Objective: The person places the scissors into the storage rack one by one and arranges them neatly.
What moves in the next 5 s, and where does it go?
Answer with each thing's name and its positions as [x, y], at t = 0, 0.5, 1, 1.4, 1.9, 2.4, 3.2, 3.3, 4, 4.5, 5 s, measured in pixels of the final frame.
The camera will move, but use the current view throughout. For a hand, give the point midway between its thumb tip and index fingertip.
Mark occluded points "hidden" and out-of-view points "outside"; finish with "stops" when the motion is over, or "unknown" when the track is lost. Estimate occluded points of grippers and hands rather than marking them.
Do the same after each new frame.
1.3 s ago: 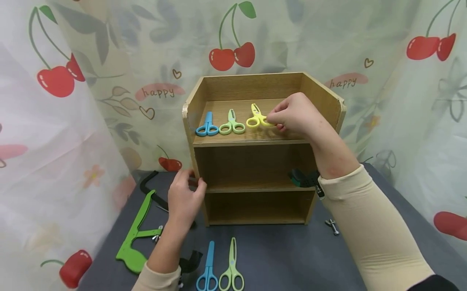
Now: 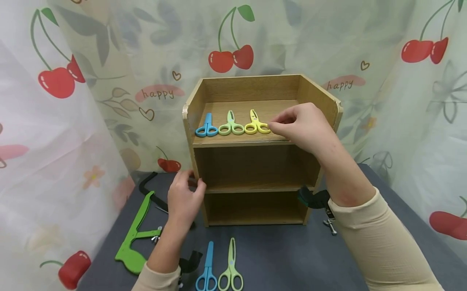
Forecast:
right hand: [269, 127] [280, 147] [285, 174] [284, 197] [279, 224] [272, 241] [253, 256] [250, 257] [238, 262] [238, 264] [238, 272]

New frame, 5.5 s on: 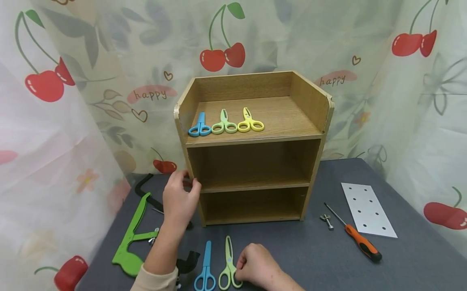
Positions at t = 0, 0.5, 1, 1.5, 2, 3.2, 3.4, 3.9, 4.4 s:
light green scissors: [230, 266] [235, 264] [244, 259] [257, 251] [269, 244] [301, 188] [305, 170] [296, 130] [282, 114]
right hand: [240, 271] [246, 266] [256, 261] [271, 254] [282, 247] [316, 195] [319, 176] [307, 135] [292, 119]

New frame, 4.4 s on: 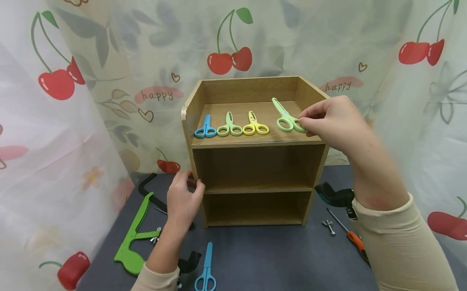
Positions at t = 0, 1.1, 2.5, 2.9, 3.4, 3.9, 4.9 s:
light green scissors: [287, 118] [278, 121] stops
right hand: [298, 124] [286, 123] [283, 128] [279, 152] [268, 188] [250, 221] [227, 243]

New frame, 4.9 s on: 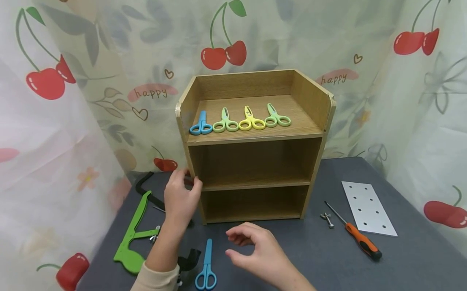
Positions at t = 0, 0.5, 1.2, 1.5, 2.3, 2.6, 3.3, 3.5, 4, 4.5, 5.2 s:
blue scissors: [207, 267] [207, 267] [207, 267] [207, 267] [206, 266] [206, 265] [210, 268] [211, 269] [217, 264] [223, 255] [239, 228]
right hand: [225, 240] [214, 253] [211, 262] [212, 266] [212, 273] [212, 273] [216, 273] [217, 275] [224, 270] [231, 264] [249, 241]

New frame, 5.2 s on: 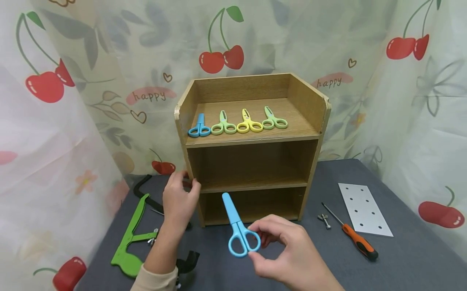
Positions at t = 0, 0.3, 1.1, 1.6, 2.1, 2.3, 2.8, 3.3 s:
blue scissors: [238, 228] [251, 209] [286, 146] [299, 129] [300, 130] [300, 127] [299, 122] [298, 120]
right hand: [248, 242] [260, 225] [291, 160] [302, 141] [304, 138] [301, 134] [303, 126] [301, 124]

